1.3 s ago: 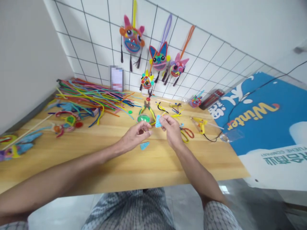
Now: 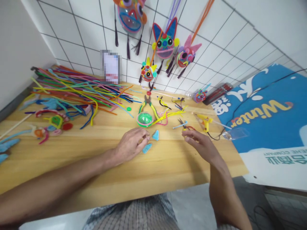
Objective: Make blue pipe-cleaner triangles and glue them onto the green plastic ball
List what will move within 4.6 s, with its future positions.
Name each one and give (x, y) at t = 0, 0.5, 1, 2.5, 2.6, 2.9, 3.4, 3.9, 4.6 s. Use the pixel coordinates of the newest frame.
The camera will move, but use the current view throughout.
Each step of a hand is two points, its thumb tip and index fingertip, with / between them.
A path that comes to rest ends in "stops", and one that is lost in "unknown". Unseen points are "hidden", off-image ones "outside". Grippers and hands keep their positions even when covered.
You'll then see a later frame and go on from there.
blue pipe-cleaner triangle: (156, 135) (156, 135) (156, 135) (156, 135) (156, 135) (156, 135) (157, 135) (159, 129) (152, 118)
green plastic ball with pink rim: (145, 119) (145, 119) (146, 119) hidden (142, 125) stops
left hand: (147, 138)/(148, 139) (172, 152)/(172, 147) (151, 126)/(149, 111) unknown
right hand: (183, 137)/(181, 134) (153, 166)/(150, 159) (163, 136)/(163, 140) (152, 136)/(155, 123) (153, 135)/(154, 125) (169, 119)/(175, 109) (157, 135)/(160, 133) (158, 132)/(160, 135) (152, 120)/(154, 125)

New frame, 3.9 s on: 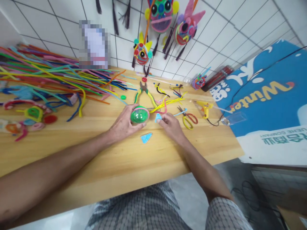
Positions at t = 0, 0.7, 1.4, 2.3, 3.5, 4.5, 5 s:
blue pipe-cleaner triangle: (158, 118) (151, 105) (150, 102) (155, 102) (145, 106) (138, 107) (135, 106)
left hand: (144, 124)/(140, 105) (146, 124)/(141, 106) (145, 123)/(141, 105) (144, 118)/(136, 103) (146, 125)/(142, 107) (139, 111)/(136, 111) (138, 110)/(136, 111)
right hand: (158, 120)/(160, 123) (151, 107)/(154, 112) (151, 104)/(153, 107) (154, 103)/(157, 108) (147, 107)/(148, 110) (142, 123)/(145, 109) (142, 123)/(143, 108)

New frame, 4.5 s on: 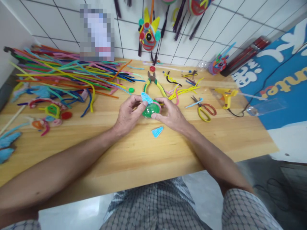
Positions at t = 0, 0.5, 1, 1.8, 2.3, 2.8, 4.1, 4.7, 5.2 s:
blue pipe-cleaner triangle: (147, 98) (144, 98) (142, 98) (142, 94) (143, 96) (145, 99) (133, 99) (144, 103) (144, 100)
left hand: (148, 103)/(146, 103) (147, 102)/(145, 103) (147, 102)/(141, 105) (147, 98)/(138, 105) unknown

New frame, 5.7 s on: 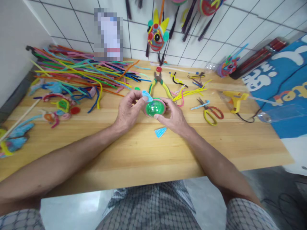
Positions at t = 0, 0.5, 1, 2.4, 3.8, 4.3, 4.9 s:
blue pipe-cleaner triangle: (147, 96) (149, 98) (148, 97) (160, 106) (154, 110) (160, 115) (159, 120)
left hand: (149, 97)/(145, 97) (150, 99)/(146, 102) (150, 99)/(146, 102) (165, 114)/(159, 122) (162, 111)/(157, 115) (164, 113)/(160, 117) (163, 116)/(161, 119)
right hand: (154, 116)/(157, 100) (154, 116)/(157, 100) (155, 115)/(156, 98) (168, 115)/(163, 112) (167, 115)/(168, 107) (163, 119)/(162, 116) (165, 119)/(161, 119)

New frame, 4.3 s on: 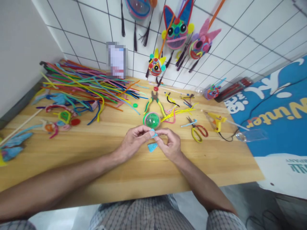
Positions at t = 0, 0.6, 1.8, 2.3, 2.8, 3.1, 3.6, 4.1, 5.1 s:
blue pipe-cleaner triangle: (153, 134) (152, 138) (166, 135) (164, 135) (164, 135) (164, 135) (164, 135) (164, 136) (163, 133)
yellow hot glue gun: (218, 120) (218, 120) (218, 114) (192, 132) stops
left hand: (157, 134)/(153, 135) (156, 135)/(154, 137) (169, 137)/(164, 141) (166, 135)/(162, 141) (166, 134)/(162, 142) (165, 135)/(163, 141) (165, 135)/(163, 142) (165, 135)/(162, 142) (165, 132)/(161, 140)
right hand: (156, 137)/(155, 134) (157, 137)/(154, 137) (219, 118)/(216, 120) (182, 134)/(184, 131) (185, 137)/(184, 132) stops

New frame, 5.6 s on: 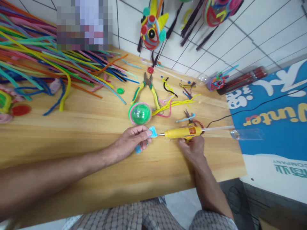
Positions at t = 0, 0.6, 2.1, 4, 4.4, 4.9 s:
blue pipe-cleaner triangle: (153, 132) (152, 132) (155, 137) (154, 137) (153, 140) (152, 154)
yellow hot glue gun: (185, 132) (186, 132) (185, 131) (227, 115) (221, 122) (256, 155)
left hand: (154, 132)/(150, 139) (153, 132)/(150, 139) (156, 136)/(151, 144) (155, 137)/(152, 141) (157, 143)/(150, 142) (157, 162)/(149, 155)
right hand: (181, 137)/(178, 133) (183, 136)/(180, 134) (182, 136)/(180, 137) (216, 120)/(217, 119) (214, 125)/(217, 125) (163, 161)/(161, 155)

